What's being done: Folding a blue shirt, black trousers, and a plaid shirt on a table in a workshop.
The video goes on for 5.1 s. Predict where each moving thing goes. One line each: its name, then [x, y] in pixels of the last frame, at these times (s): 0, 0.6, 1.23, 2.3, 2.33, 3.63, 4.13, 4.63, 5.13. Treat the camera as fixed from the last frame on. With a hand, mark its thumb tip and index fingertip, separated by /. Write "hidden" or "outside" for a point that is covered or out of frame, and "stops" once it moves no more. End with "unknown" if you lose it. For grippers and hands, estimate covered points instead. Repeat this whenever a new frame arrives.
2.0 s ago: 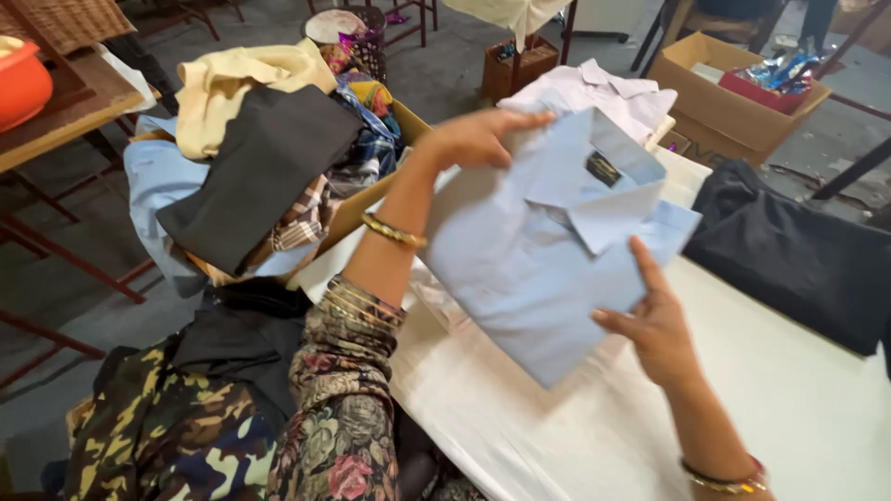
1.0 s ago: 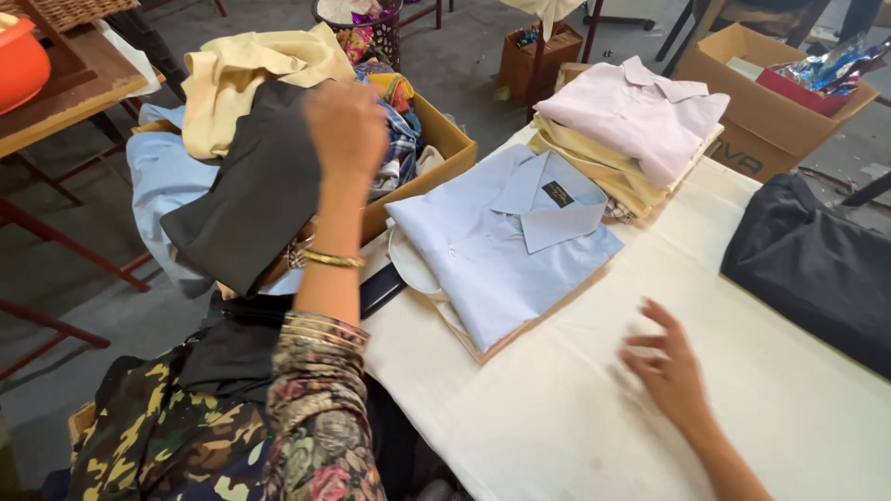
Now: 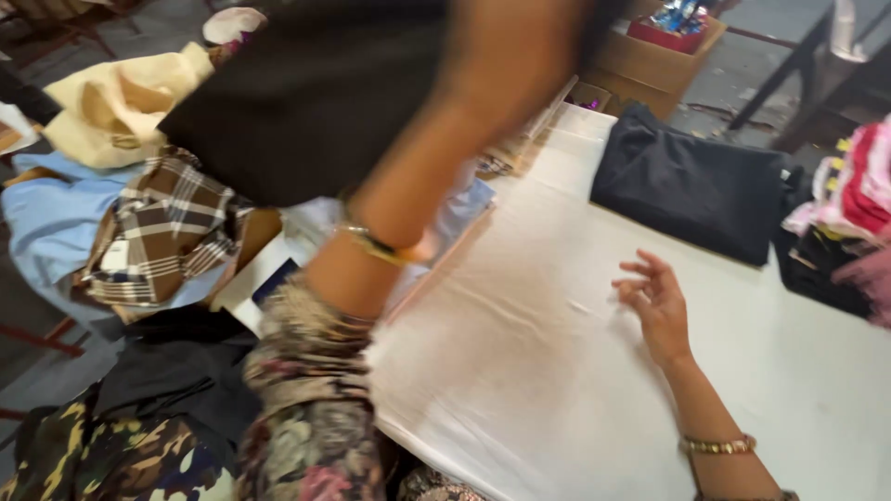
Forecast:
black trousers: [334, 97] [637, 340] [608, 345] [843, 327] [797, 312] [613, 274] [613, 276] stops
left hand: [605, 16]/[599, 7] [525, 376]/[586, 310] [509, 334]/[538, 274] [466, 119]/[465, 88] [468, 130]/[463, 99] [699, 451]/[722, 434] [728, 447]/[762, 412] [747, 458]/[764, 438] [733, 430]/[756, 435]
right hand: [621, 291]/[638, 256] outside [838, 412]/[831, 392] unknown

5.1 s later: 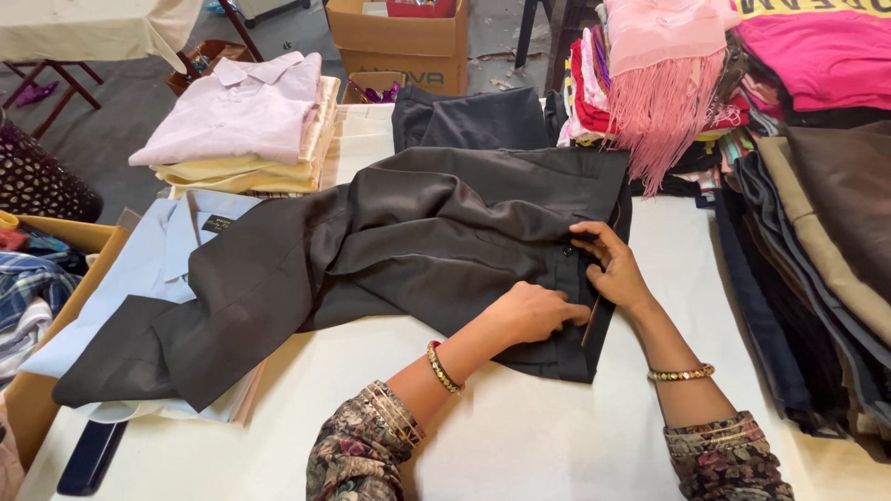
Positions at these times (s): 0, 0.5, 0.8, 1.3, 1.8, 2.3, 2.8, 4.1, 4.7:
black trousers: [415, 253] [409, 248] [408, 248] [394, 257] [472, 259] [450, 261] [405, 261] [411, 268] [478, 275]
left hand: [562, 325]/[578, 320] [581, 255]/[587, 241] [577, 268]/[577, 222] [575, 242]/[562, 220] [461, 254]/[464, 215] [430, 261]/[429, 248] [628, 228]/[634, 199] [632, 240]/[638, 199] [398, 274]/[398, 244]
right hand: [592, 270]/[574, 229] [576, 256]/[575, 230] [587, 242]/[587, 226] [560, 258]/[587, 198] [674, 219]/[694, 214] [668, 225]/[680, 224] [636, 221]/[652, 211] [633, 226]/[656, 201] [682, 215]/[709, 212]

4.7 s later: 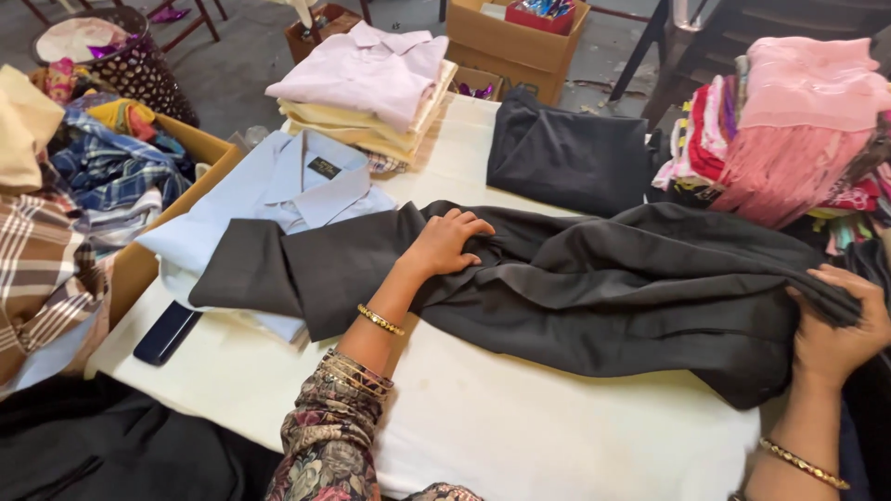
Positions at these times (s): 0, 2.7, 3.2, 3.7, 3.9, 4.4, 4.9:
black trousers: [557, 285] [571, 317] [548, 258] [631, 126] [583, 230] [507, 291] [533, 280]
left hand: [477, 262]/[487, 234] [295, 241]/[287, 229] [223, 120]/[219, 101] [292, 56]/[292, 41] [306, 145]/[311, 135] [274, 228]/[292, 223] [533, 368]/[568, 324]
right hand: [791, 285]/[824, 289] [802, 357]/[815, 340] unknown

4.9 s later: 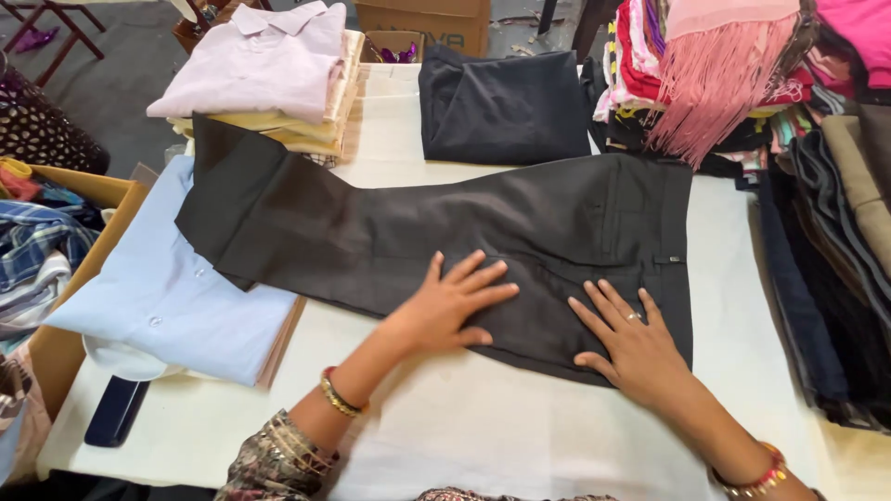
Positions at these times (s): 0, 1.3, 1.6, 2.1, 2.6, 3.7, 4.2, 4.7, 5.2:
black trousers: [466, 250] [499, 254] [479, 248] [470, 246] [425, 241] [424, 244] [413, 238] stops
left hand: [487, 336]/[509, 285] [271, 270]/[243, 251] [275, 281]/[244, 280] [265, 213]/[288, 199] [184, 197]/[98, 207] [163, 163]/[140, 159] [158, 199]/[136, 210] [114, 212]/[78, 212] [128, 211]/[95, 220]
right hand: [579, 359]/[573, 294] [645, 263]/[673, 225] [650, 258]/[668, 245] [484, 310]/[453, 247] [427, 245]/[413, 205] [437, 244]/[425, 216] stops

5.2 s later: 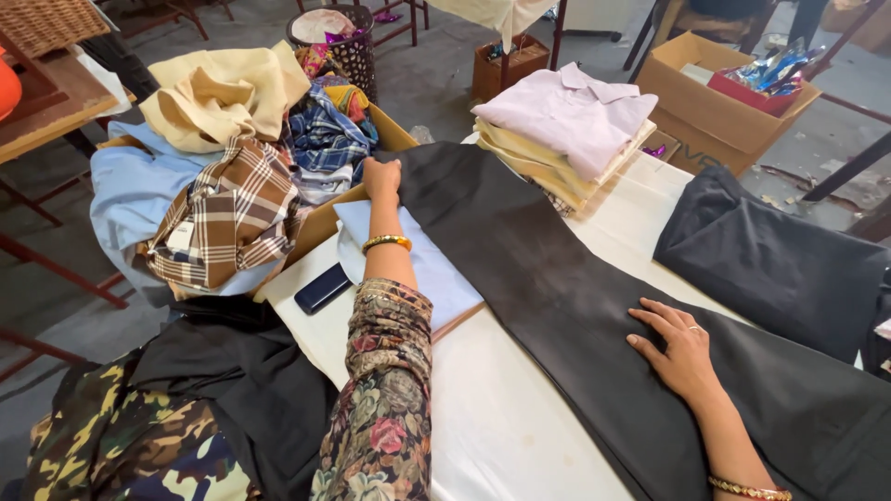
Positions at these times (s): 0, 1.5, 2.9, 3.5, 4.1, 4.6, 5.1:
black trousers: [592, 320] [601, 327] [696, 410] [713, 421] [703, 428] [726, 425] [709, 431]
left hand: [400, 159]/[376, 153] [393, 119]/[394, 122] [609, 363]/[624, 321] outside outside outside [576, 297]/[562, 261]
right hand: [630, 339]/[634, 311] [628, 336]/[631, 309] [755, 432]/[837, 390] [815, 490]/[879, 450] [812, 489]/[864, 451] [820, 490]/[869, 455] [796, 489]/[864, 446]

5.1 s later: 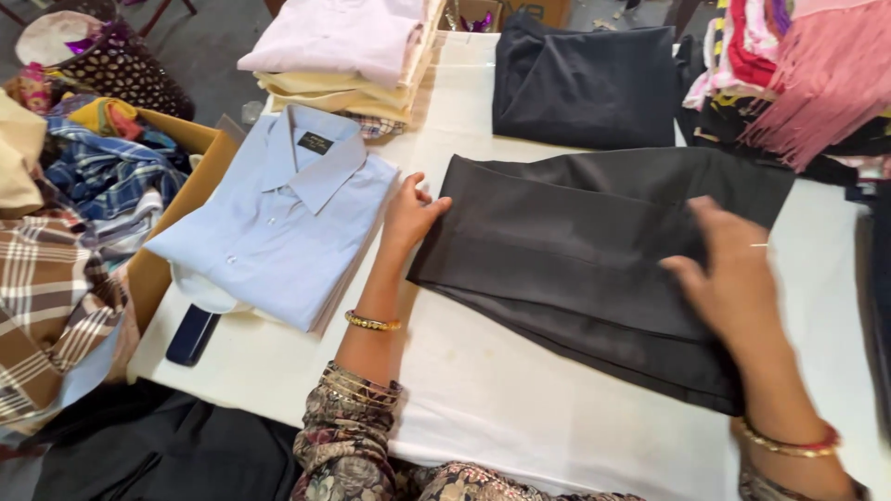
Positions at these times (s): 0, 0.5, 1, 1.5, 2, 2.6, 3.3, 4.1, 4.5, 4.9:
black trousers: [592, 257] [564, 248] [559, 257] [562, 252] [569, 261] [565, 262] [634, 269] [649, 269] [649, 264] [633, 264]
left hand: [447, 203]/[420, 176] [422, 208]/[424, 193] [561, 251]/[572, 205] [459, 212]/[444, 172] [457, 219]/[443, 182] [422, 225]/[414, 204] [692, 264]/[675, 224] [644, 275]/[641, 223] [624, 261]/[623, 212] [585, 240]/[580, 198]
right hand: [661, 268]/[692, 206] [589, 305]/[591, 248] [601, 295]/[606, 242] [602, 295]/[605, 241] [674, 280]/[727, 222] [708, 347]/[743, 281] [713, 265]/[694, 245] [701, 299]/[709, 256] [690, 291]/[695, 251] [615, 278]/[615, 237]

